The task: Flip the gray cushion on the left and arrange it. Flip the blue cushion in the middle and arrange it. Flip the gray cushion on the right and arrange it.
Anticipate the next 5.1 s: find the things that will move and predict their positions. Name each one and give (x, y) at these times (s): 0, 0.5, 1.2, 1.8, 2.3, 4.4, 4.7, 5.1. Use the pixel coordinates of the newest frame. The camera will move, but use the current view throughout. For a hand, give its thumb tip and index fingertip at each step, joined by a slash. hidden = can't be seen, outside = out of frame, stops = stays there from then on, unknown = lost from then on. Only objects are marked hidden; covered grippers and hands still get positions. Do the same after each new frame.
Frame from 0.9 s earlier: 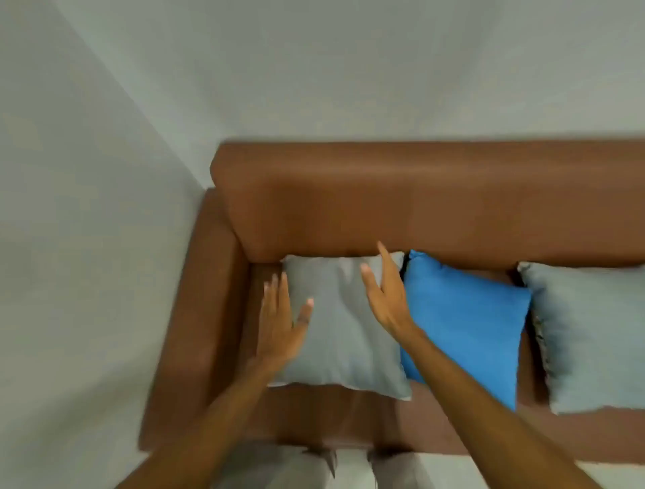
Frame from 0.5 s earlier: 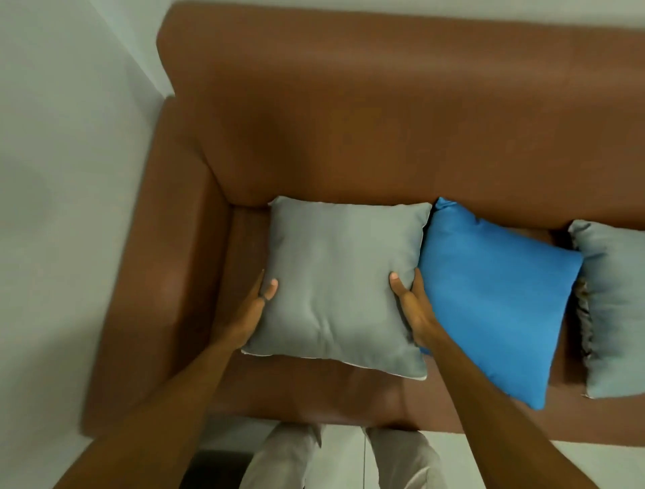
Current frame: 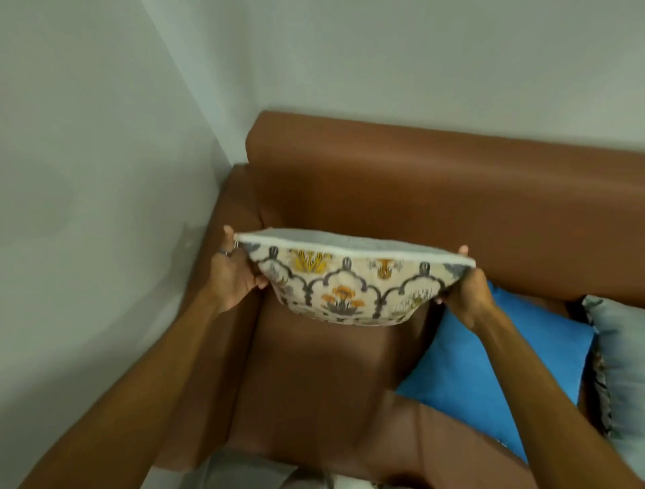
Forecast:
gray and floral cushion: (350, 278) (348, 260) (338, 264) (285, 267) stops
blue patterned cushion: (499, 368) (499, 368) (499, 368) (498, 365) (526, 316) (552, 294) stops
gray and floral cushion: (623, 373) (623, 373) (623, 373) (623, 373) (623, 373) outside (631, 310) (631, 315)
left hand: (229, 228)/(274, 239) (260, 193)/(263, 191) (323, 221)/(291, 195) (493, 343)/(459, 311) (464, 280)/(480, 292) outside outside outside/(623, 306)
right hand: (462, 246)/(430, 262) (451, 218)/(433, 225) (430, 230)/(445, 205) (570, 364)/(576, 350) outside/(614, 296) outside outside outside

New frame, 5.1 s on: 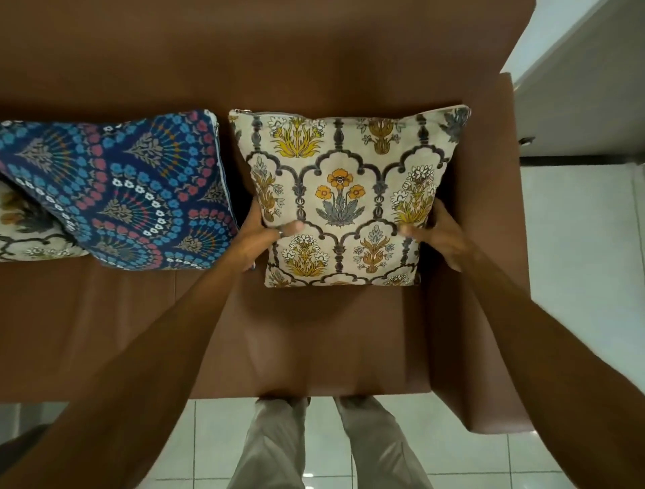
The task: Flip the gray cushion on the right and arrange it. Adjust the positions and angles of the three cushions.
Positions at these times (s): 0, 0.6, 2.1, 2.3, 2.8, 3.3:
gray and floral cushion: (28, 230) (28, 230) (28, 230) (28, 230) (49, 185) (15, 174)
blue patterned cushion: (131, 192) (131, 192) (106, 174) (98, 167) (106, 174) (106, 174)
gray and floral cushion: (345, 197) (353, 159) (341, 171) stops
left hand: (306, 225)/(271, 190) (318, 253)/(308, 219) (102, 233)/(70, 198) (89, 228)/(75, 197) outside outside
right hand: (395, 231)/(415, 194) (397, 173)/(424, 107) (99, 185)/(152, 127) (109, 173)/(166, 116) outside/(22, 193) outside

